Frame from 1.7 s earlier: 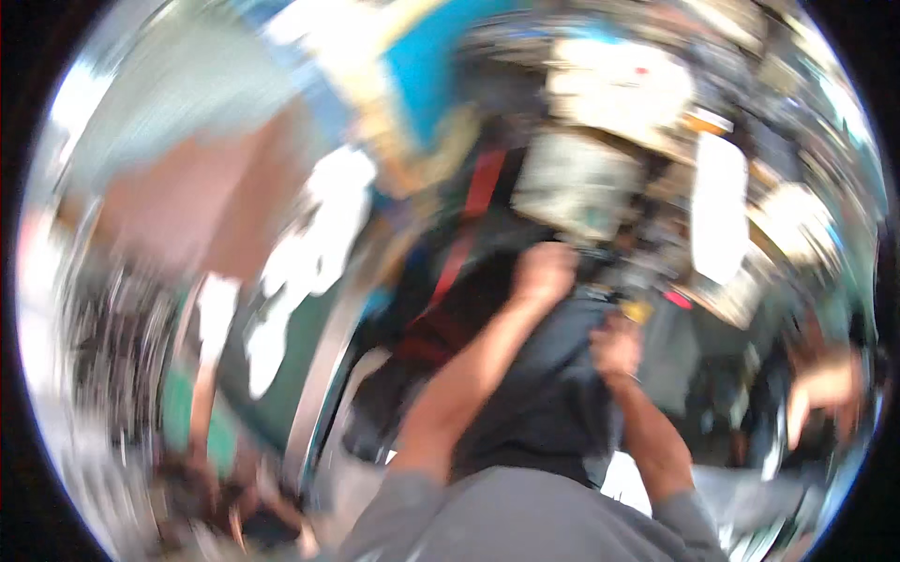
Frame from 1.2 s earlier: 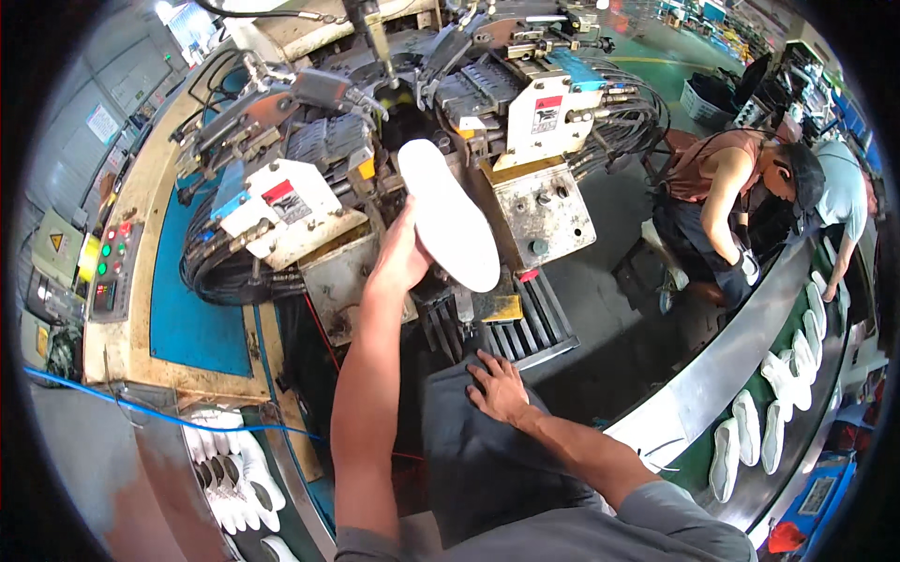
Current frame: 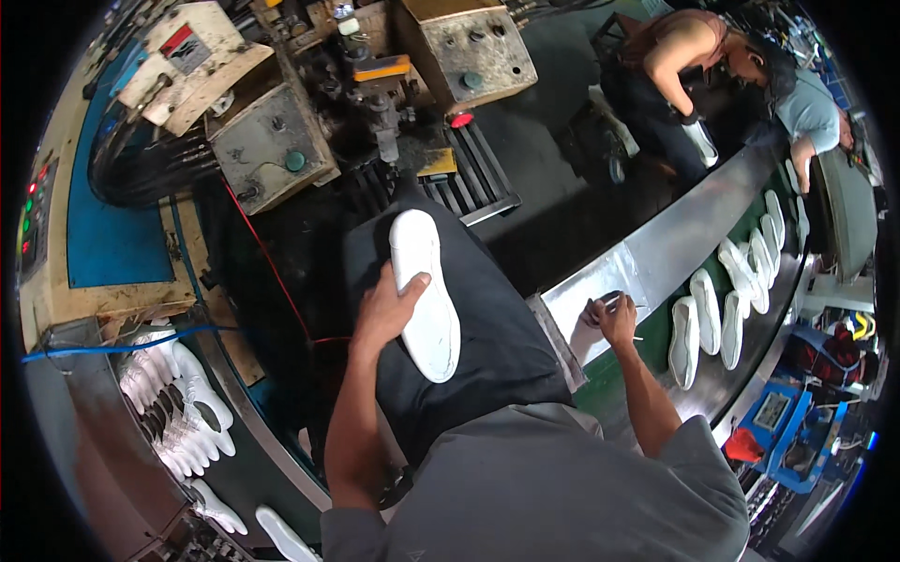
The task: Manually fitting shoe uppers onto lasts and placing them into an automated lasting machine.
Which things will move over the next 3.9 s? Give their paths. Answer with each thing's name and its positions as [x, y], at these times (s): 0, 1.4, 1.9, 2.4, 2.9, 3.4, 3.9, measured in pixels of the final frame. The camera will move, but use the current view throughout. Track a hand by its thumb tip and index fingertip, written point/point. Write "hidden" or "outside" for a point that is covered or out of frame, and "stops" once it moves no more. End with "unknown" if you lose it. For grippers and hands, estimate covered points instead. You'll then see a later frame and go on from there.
metal lasting pliers: [607, 312] [430, 227] [440, 232] [422, 207] [410, 229] [410, 202] [383, 207]
left hand: [426, 278]/[400, 266] [423, 260]/[388, 229] [411, 249]/[395, 231] [401, 252]/[393, 234] [415, 270]/[386, 240] [423, 284]/[384, 265] [435, 322]/[400, 291]
right hand: [596, 305]/[620, 290] [455, 257]/[470, 257] [461, 255]/[489, 255] [435, 234]/[462, 226] [435, 254]/[461, 251] [432, 216]/[438, 198] [416, 210]/[414, 193]

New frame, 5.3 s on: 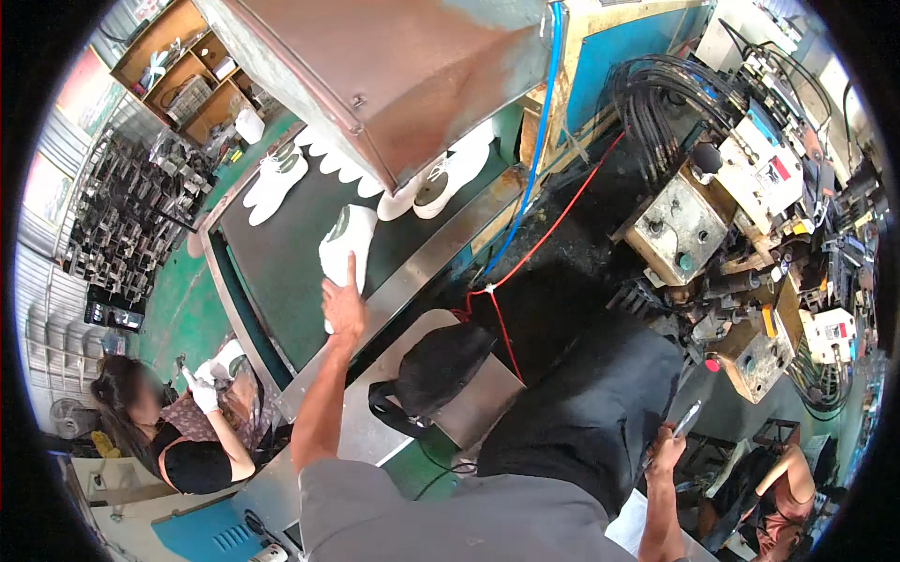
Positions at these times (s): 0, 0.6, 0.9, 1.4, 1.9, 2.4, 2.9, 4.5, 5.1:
white shoe on a last: [346, 257] [328, 232] stops
metal lasting pliers: [686, 421] [658, 518] [647, 516] [630, 513] stops
white shoe on a last: hidden hidden hidden outside outside [722, 443] [656, 382] [716, 375] [802, 279]
left hand: [360, 305]/[352, 256] [395, 250]/[395, 251] [618, 328]/[632, 323] [632, 346]/[641, 348] [674, 409]/[682, 405] [703, 373]/[704, 369] [627, 322]/[629, 319] [664, 307]/[667, 297] [646, 365]/[656, 350]
right hand: [664, 428]/[664, 426] [649, 512]/[643, 519] [604, 515]/[596, 525] outside outside [642, 445]/[658, 428] [600, 405]/[618, 389] [650, 444]/[669, 402] [755, 311]/[777, 283]

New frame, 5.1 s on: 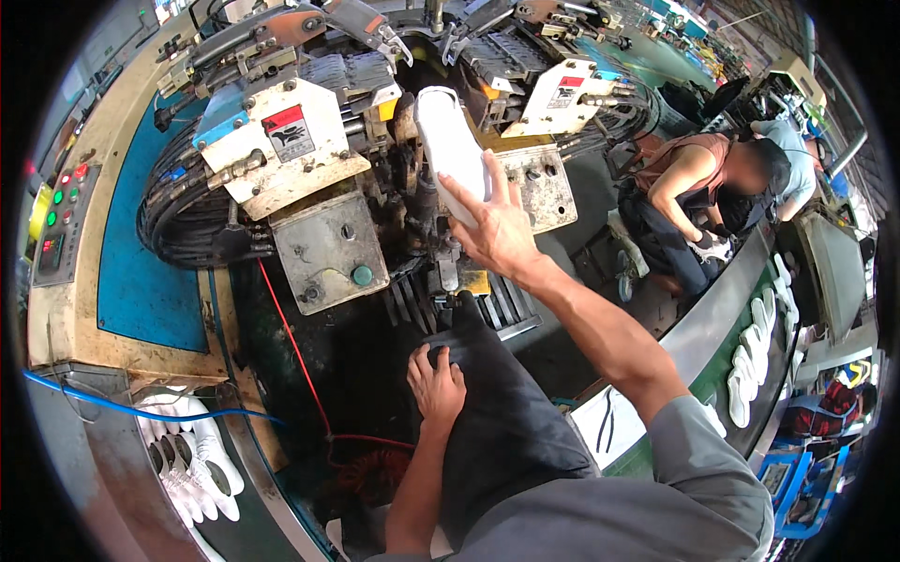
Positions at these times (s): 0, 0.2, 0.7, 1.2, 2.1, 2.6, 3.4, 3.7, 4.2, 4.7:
white shoe on a last: [453, 152] [449, 157] [429, 101] [425, 69] [450, 105] stops
white shoe on a last: hidden hidden hidden hidden [666, 444] [656, 443] [432, 452] [434, 451] [435, 437] [434, 427]
left hand: [455, 369]/[445, 351] [452, 373]/[443, 356] [445, 375]/[440, 358] [444, 374]/[439, 356] [405, 366]/[404, 350] [523, 381]/[523, 360] [376, 413]/[373, 406] [365, 419]/[364, 416] [386, 401]/[383, 393] [372, 393]/[371, 388]
right hand: [460, 228]/[443, 180] [455, 228]/[439, 180] [424, 156]/[416, 115] [415, 115]/[408, 81] [660, 488]/[681, 470] [654, 446]/[657, 434] [486, 491]/[439, 474] [500, 479]/[448, 483] [493, 482]/[445, 470] [483, 471]/[439, 459]

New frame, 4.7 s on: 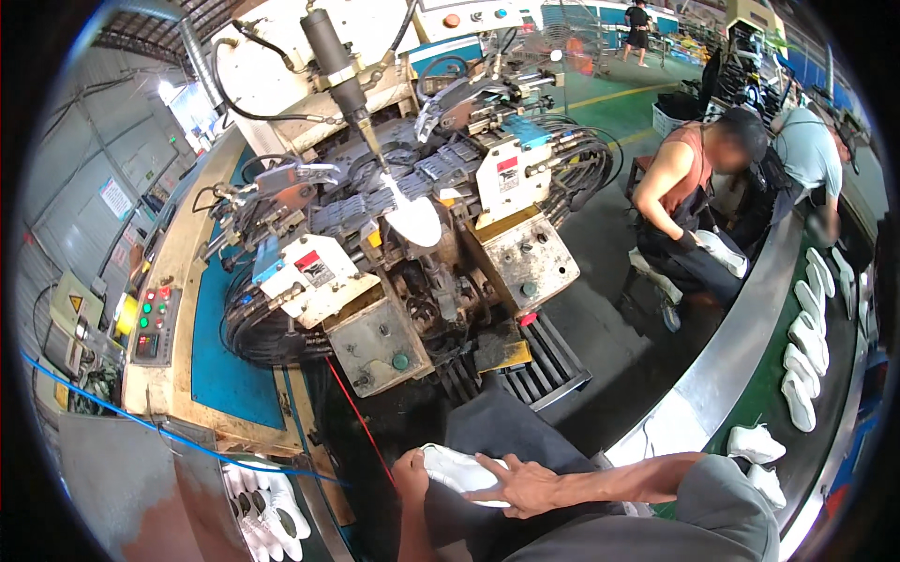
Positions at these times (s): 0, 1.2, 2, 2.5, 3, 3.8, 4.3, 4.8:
white shoe on a last: [411, 215] [436, 250] [383, 409] [412, 423] [423, 395] [430, 392] [382, 513] outside
white shoe on a last: [464, 473] [567, 351] [427, 254] [431, 259] [406, 244] [421, 221] stops
left hand: [418, 453]/[418, 450] [406, 250]/[421, 256] [375, 440]/[399, 417] [411, 443]/[419, 427] [420, 421]/[444, 410] [425, 414]/[440, 403] [399, 515]/[415, 489] outside
right hand: [508, 509]/[464, 498] [587, 416]/[570, 380] [450, 313]/[419, 276] [452, 311]/[428, 275] [415, 250]/[401, 222] [422, 354]/[424, 315] [444, 430]/[443, 405] [584, 383]/[581, 379]

